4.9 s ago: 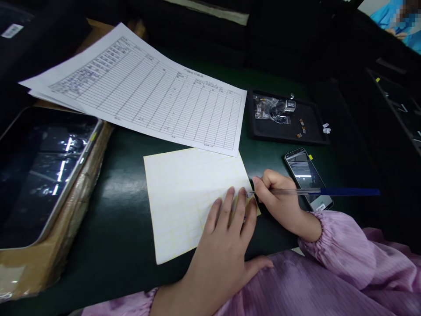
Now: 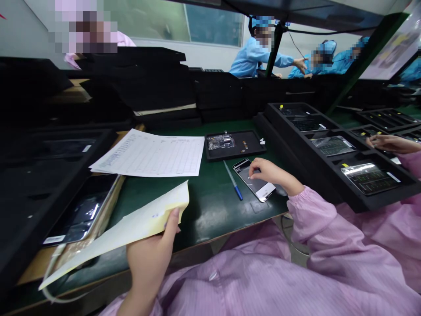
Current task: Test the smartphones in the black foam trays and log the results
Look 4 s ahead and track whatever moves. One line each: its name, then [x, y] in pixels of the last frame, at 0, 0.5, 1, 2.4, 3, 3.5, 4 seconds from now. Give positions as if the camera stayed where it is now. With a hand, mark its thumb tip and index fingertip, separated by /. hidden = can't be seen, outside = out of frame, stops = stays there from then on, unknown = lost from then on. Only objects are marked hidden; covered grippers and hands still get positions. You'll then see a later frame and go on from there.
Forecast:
pale yellow label sheet: [128, 228] [119, 230] [159, 193] stops
smartphone with yellow tab: [254, 179] [254, 179] [253, 179] [165, 224] [167, 216] [159, 212] [149, 212]
small white sticker: hidden hidden [251, 178] [175, 219] [166, 210] [167, 208] [153, 207]
left hand: [178, 212]/[178, 230] [170, 209]/[166, 210] [233, 246]/[237, 237] [112, 228]/[171, 192] [124, 218]/[167, 188] [104, 219]/[166, 186] [86, 222]/[147, 184]
right hand: [251, 177]/[250, 178] [256, 183]/[250, 181] [251, 192]/[266, 169] [193, 259]/[201, 252] [182, 252]/[192, 252] [183, 249]/[198, 251] [207, 230]/[200, 238]

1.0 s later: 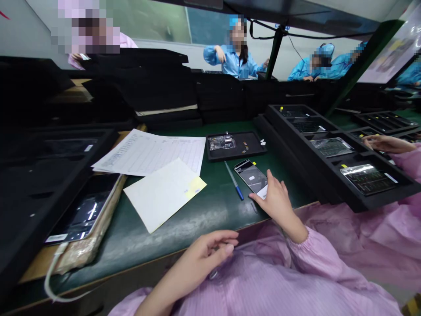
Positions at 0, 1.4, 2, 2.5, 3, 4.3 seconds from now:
smartphone with yellow tab: [254, 179] [170, 220] [171, 214] [165, 210] [153, 211] [177, 236]
small white sticker: [251, 178] [177, 218] [168, 209] [169, 207] [155, 206] [181, 224]
left hand: [235, 244]/[238, 236] [117, 226]/[175, 190] [127, 217]/[169, 187] [109, 217]/[169, 185] [90, 220]/[150, 183] [134, 217]/[189, 206]
right hand: [251, 192]/[266, 170] [196, 256]/[203, 251] [186, 250]/[194, 250] [186, 247]/[200, 250] [209, 228]/[203, 236] [221, 260]/[194, 267]

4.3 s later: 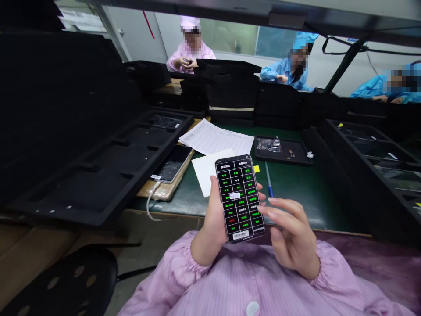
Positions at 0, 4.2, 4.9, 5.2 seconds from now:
blue-capped ballpoint pen: [269, 180] [269, 180] [246, 163] [236, 159]
left hand: [215, 174]/[251, 180] [220, 183]/[220, 175] [221, 158]/[215, 153] [185, 134]/[180, 131]
right hand: [274, 227]/[268, 215] [272, 144]/[274, 143] [238, 153]/[242, 152] [226, 156]/[231, 152]

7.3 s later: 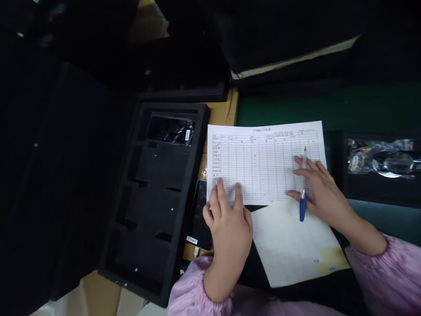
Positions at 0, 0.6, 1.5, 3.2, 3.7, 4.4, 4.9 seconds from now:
pale yellow label sheet: [296, 243] [296, 243] [296, 243] [296, 243] [296, 243] [296, 245] [303, 258]
blue-capped ballpoint pen: [304, 183] [334, 193] [331, 182] [308, 184] stops
left hand: [238, 206]/[239, 185] [268, 207]/[272, 183] [273, 206]/[276, 183] unknown
right hand: [289, 190]/[291, 175] [307, 177]/[306, 176] [282, 165]/[298, 183] unknown

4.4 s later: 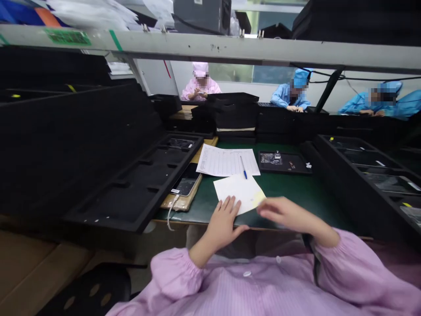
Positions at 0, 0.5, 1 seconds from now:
pale yellow label sheet: [239, 193] [230, 152] [232, 164]
left hand: [247, 226]/[242, 202] [205, 169]/[215, 155] [231, 175]/[231, 168]
right hand: [260, 212]/[257, 214] [245, 167]/[247, 164] [250, 163]/[248, 161]

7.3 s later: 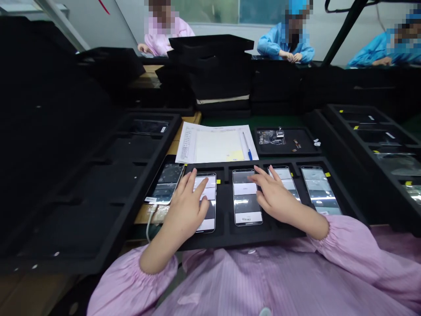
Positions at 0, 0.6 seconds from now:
right hand: [259, 192]/[247, 183] [277, 199]/[264, 193]

